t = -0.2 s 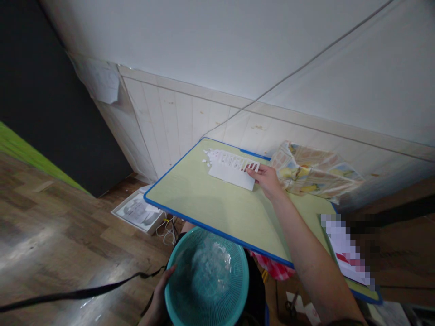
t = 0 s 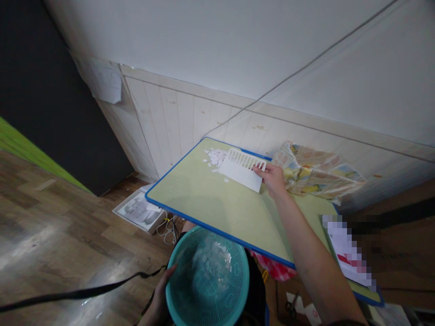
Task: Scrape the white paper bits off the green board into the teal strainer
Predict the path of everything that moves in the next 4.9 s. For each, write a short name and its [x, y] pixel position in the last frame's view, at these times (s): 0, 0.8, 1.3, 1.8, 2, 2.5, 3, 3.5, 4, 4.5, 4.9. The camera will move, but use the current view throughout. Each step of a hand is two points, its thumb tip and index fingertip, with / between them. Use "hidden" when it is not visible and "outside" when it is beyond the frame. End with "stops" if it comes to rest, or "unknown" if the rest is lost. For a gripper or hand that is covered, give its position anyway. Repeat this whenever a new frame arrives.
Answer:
white slotted plastic scraper: [243, 169] [232, 171] [227, 172] [217, 169] [214, 172] [215, 174] [213, 208] [225, 207] [235, 208] [253, 181] [257, 177]
teal plastic strainer: [207, 278] [198, 273] [191, 269] [182, 266] [181, 266] [181, 266] [184, 258] [186, 259] [187, 261] [191, 269] [192, 274]
right hand: [251, 168]/[252, 167] [241, 169]/[242, 167] [235, 173]/[236, 172] [227, 171]/[228, 172] [225, 175]/[227, 175] [224, 176]/[225, 177] [229, 212]/[226, 212] [242, 212]/[240, 213] [253, 214]/[250, 213] [265, 188]/[264, 187] [268, 183]/[267, 184]

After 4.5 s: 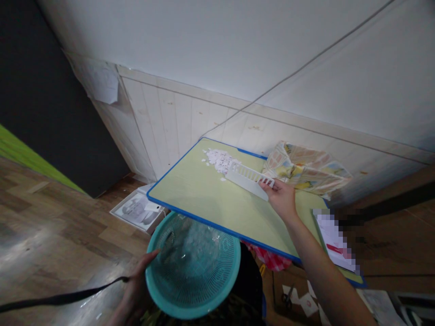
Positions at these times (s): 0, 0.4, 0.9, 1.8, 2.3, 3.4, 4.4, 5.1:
white slotted plastic scraper: [249, 179] [253, 175] [249, 179] [255, 172] [257, 172] [257, 175] [260, 183] [260, 181]
teal plastic strainer: [193, 263] [194, 267] [193, 268] [207, 268] stops
left hand: [165, 254]/[168, 240] [169, 257]/[170, 241] [167, 254]/[171, 244] [183, 262]/[182, 264] [184, 261]/[182, 262] [186, 259]/[184, 259] stops
right hand: [261, 185]/[260, 185] [263, 180]/[262, 181] [260, 182]/[260, 182] [265, 175]/[265, 175] [267, 176]/[267, 175] [267, 177]/[267, 177] [272, 183]/[272, 180] [272, 181]/[271, 179]

